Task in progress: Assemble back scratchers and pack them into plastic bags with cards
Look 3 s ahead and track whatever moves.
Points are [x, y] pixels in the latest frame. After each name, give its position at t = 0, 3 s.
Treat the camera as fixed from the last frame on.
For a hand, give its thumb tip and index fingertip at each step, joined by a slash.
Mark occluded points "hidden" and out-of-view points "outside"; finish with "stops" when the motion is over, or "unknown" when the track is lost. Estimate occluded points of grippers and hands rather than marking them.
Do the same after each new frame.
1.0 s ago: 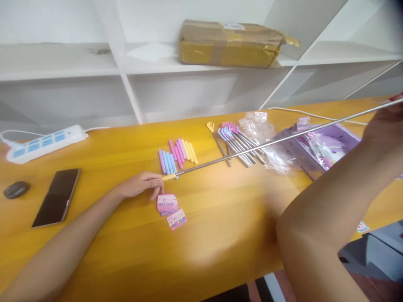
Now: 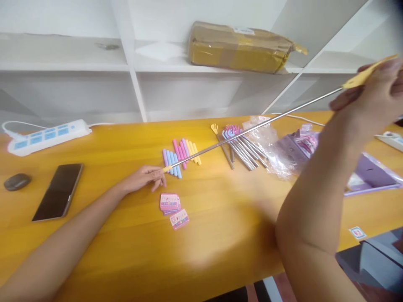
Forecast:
yellow back scratcher with handle: [268, 122] [176, 165]
right hand: [375, 64]/[343, 82] [205, 139]/[201, 145]

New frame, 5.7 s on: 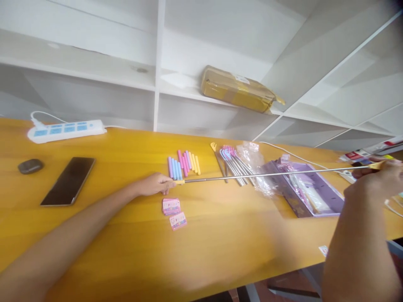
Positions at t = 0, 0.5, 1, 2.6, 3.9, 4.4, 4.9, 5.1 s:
yellow back scratcher with handle: [276, 174] [209, 162] [182, 170] [181, 168] [175, 153] [197, 146] [182, 165] [182, 165]
clear plastic bag: hidden hidden hidden hidden [164, 148] [155, 152] [143, 147] [145, 148]
left hand: [177, 186]/[167, 194] [175, 180]/[165, 193] [173, 176]/[167, 189] [173, 176]/[166, 188] [171, 172]/[169, 176] [159, 155]/[157, 157] stops

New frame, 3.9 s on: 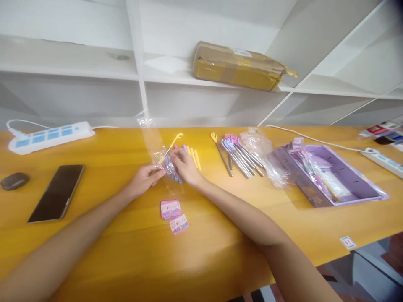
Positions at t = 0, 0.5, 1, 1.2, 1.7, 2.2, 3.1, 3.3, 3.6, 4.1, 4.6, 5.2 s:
yellow back scratcher with handle: [168, 151] [192, 141] [176, 164] [176, 164] [173, 167] [162, 162] [142, 155] [142, 152] [142, 150] [147, 154] [141, 154] [143, 158]
clear plastic bag: [156, 147] [145, 152] [130, 148] [133, 149] [145, 152] [144, 150] [138, 152] [137, 147] [141, 151] [142, 147] [135, 149] [137, 154]
left hand: [165, 172]/[165, 177] [149, 155]/[148, 158] [146, 153]/[144, 156] [147, 154]/[146, 158] [156, 160]/[154, 163] [157, 160]/[154, 162] [168, 181]/[168, 175] [164, 172]/[164, 171] [158, 162]/[158, 163] [161, 168]/[163, 174] [168, 175]/[165, 179] [169, 178]/[165, 184]
right hand: [169, 152]/[171, 160] [193, 136]/[189, 145] [170, 165]/[183, 176] [171, 163]/[183, 176] [167, 165]/[175, 179] [170, 176]/[182, 183] [164, 188]/[171, 180] [165, 187]/[171, 176] [172, 178]/[166, 162] [165, 169]/[167, 169] [171, 155]/[171, 149] [165, 174]/[174, 172]

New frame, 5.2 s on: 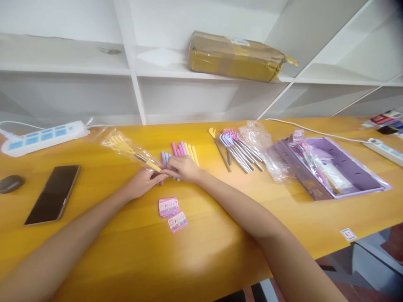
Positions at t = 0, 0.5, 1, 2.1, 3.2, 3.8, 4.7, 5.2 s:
yellow back scratcher with handle: [139, 157] [140, 161] [149, 154] [143, 202] [148, 232] [149, 234] [149, 234] [150, 231]
clear plastic bag: [133, 153] [133, 156] [144, 145] [145, 203] [149, 230] stops
pink printed card: [168, 206] [168, 206] [168, 206] [167, 200] [171, 174] [169, 164] [161, 173] [160, 172]
left hand: [166, 176]/[163, 182] [166, 177]/[163, 185] [164, 181]/[156, 190] [141, 146]/[144, 156] [158, 164]/[157, 177] [158, 165]/[162, 178] [157, 167]/[160, 180] [156, 165]/[160, 176]
right hand: [162, 172]/[171, 170] [163, 177]/[173, 173] [162, 172]/[170, 176] [164, 210]/[163, 190] [164, 171]/[169, 167] [166, 157]/[166, 157] [162, 169]/[155, 169] [161, 169]/[159, 167]

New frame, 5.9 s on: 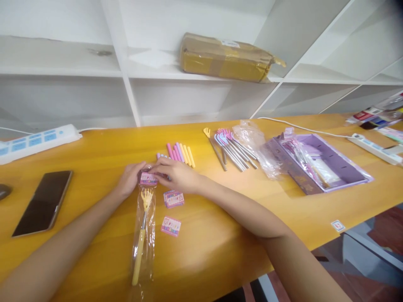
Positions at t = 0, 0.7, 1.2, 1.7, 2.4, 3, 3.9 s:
yellow back scratcher with handle: [142, 233] [144, 220] [143, 222] [142, 223] [141, 225] [146, 228] [166, 181]
clear plastic bag: [144, 233] [144, 225] [142, 227] [141, 227] [140, 229] [146, 232] [166, 176]
pink printed card: [149, 179] [156, 169] [153, 169] [153, 169] [151, 169] [154, 173] [165, 120]
left hand: [148, 162]/[154, 170] [159, 175]/[162, 172] [159, 175]/[159, 177] [159, 175]/[159, 176] [157, 173]/[158, 176] [157, 170]/[161, 176] [131, 156]/[149, 159]
right hand: [156, 177]/[149, 175] [161, 160]/[163, 161] [157, 172]/[157, 170] [158, 172]/[159, 172] [160, 177]/[159, 175] [162, 179]/[165, 178] [160, 187]/[160, 182]

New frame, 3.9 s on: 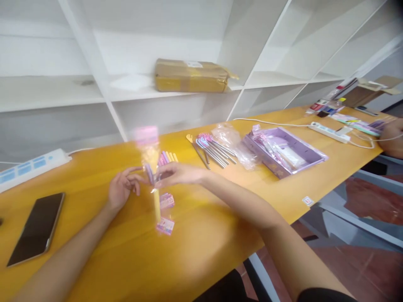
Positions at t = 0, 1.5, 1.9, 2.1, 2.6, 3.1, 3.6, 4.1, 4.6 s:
yellow back scratcher with handle: [154, 188] [277, 154] stops
clear plastic bag: [154, 183] [275, 153] stops
pink printed card: [147, 136] [260, 140] stops
metal scratcher shaft with yellow claw: [198, 152] [198, 152] [198, 152] [196, 153] [181, 151] [173, 147] [153, 158] [171, 147] [171, 148]
yellow handle sleeve: [176, 159] [176, 159] [176, 159] [176, 159] [176, 159] [174, 164] [146, 181] [150, 182] [152, 185]
left hand: [121, 171]/[138, 171] [132, 172]/[146, 176] [134, 174]/[146, 179] [134, 173]/[147, 180] [136, 175]/[148, 181] [146, 181]/[151, 184] [153, 187]/[151, 195] [153, 189]/[150, 197] [155, 191]/[149, 199]
right hand: [148, 193]/[149, 190] [276, 128]/[275, 133] [212, 135]/[214, 139] [197, 154]/[201, 155] [178, 154]/[183, 155] [173, 153]/[177, 156] [151, 164]/[158, 172] [175, 133]/[171, 149] [170, 138]/[167, 154]

